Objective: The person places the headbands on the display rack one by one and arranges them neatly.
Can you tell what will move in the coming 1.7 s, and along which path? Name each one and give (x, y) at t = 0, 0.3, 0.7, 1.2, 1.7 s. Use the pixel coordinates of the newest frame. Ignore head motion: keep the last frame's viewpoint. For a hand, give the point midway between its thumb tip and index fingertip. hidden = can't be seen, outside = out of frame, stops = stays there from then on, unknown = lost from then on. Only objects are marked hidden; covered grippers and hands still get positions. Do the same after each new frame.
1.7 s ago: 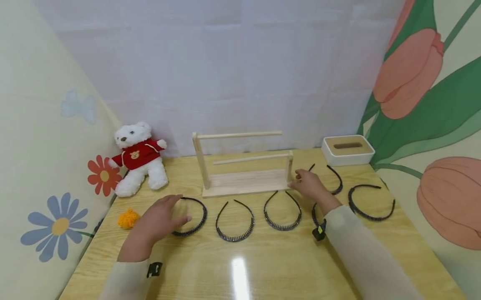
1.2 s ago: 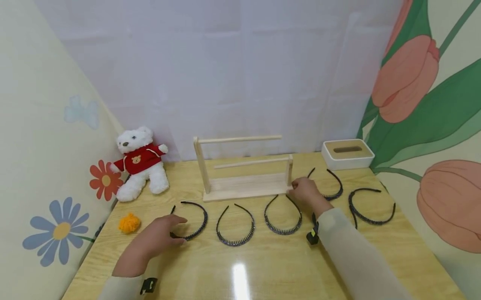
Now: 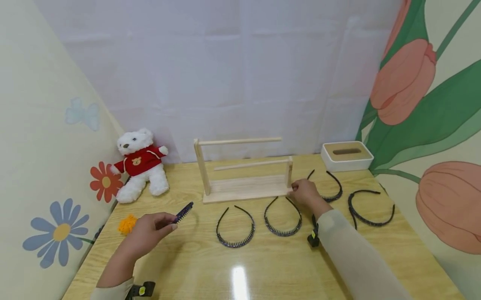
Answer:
black toothed headband: (183, 212) (175, 214) (172, 206) (163, 168) hidden
left hand: (164, 221) (154, 204) (145, 196) (141, 166) unknown

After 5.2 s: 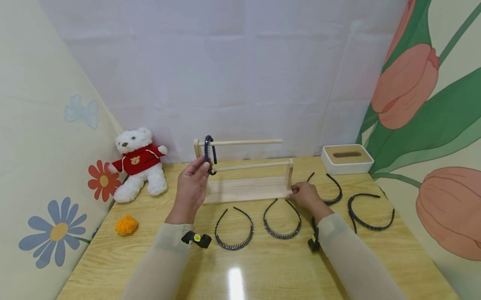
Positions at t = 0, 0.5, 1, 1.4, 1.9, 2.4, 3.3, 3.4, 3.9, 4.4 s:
blue rhinestone toothed headband: (234, 229) (234, 229) (234, 229) (234, 229) (234, 229) (234, 229) (234, 229) (234, 229) (234, 233) (254, 213)
left hand: (192, 159) (193, 159) (181, 178) (190, 192) (193, 197) stops
right hand: (273, 191) (274, 191) (273, 191) (273, 191) (273, 191) (273, 192) (238, 224) (233, 232) (233, 242) (244, 225)

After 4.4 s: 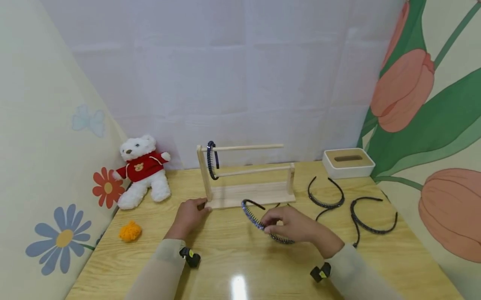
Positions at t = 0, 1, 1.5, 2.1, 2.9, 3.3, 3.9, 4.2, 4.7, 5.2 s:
blue rhinestone toothed headband: (257, 217) (308, 148) (297, 145) (287, 152) (253, 159) (241, 159) (228, 160) stops
right hand: (247, 228) (297, 142) (285, 139) (274, 148) (238, 159) (225, 159) (212, 156) stops

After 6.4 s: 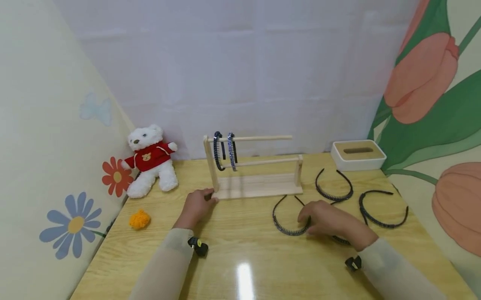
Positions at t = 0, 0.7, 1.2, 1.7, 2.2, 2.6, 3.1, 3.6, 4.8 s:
blue rhinestone toothed headband: (291, 216) (288, 220) (282, 200) (299, 170) (316, 140) (303, 140) (292, 147) (261, 149) (245, 150)
right hand: (285, 226) (281, 232) (270, 202) unknown

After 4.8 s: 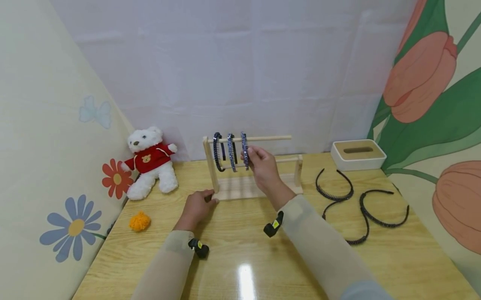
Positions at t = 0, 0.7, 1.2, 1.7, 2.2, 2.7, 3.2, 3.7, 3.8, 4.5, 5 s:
plain black toothed headband: (346, 223) (346, 223) (346, 223) (346, 223) (346, 223) (349, 223) (319, 220) (287, 208) (288, 200) (321, 179) (330, 143)
right hand: (231, 148) (230, 148) (239, 148) (268, 180) (322, 218) (324, 241) (300, 238) (273, 212) (276, 203) (314, 170) (326, 134)

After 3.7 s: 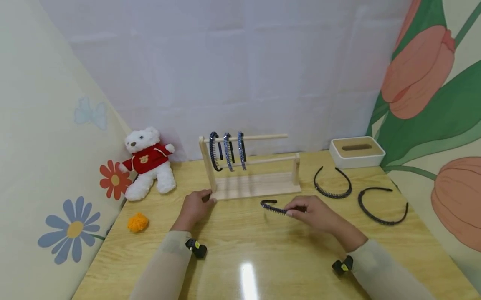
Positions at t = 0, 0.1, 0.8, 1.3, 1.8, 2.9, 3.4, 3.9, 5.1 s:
plain black toothed headband: (281, 208) (283, 200) (315, 179) (324, 141) (300, 142) (262, 149) (258, 149) stops
right hand: (270, 211) (273, 202) (310, 169) (322, 133) (292, 132) (247, 139) (242, 139) (242, 139) (252, 147)

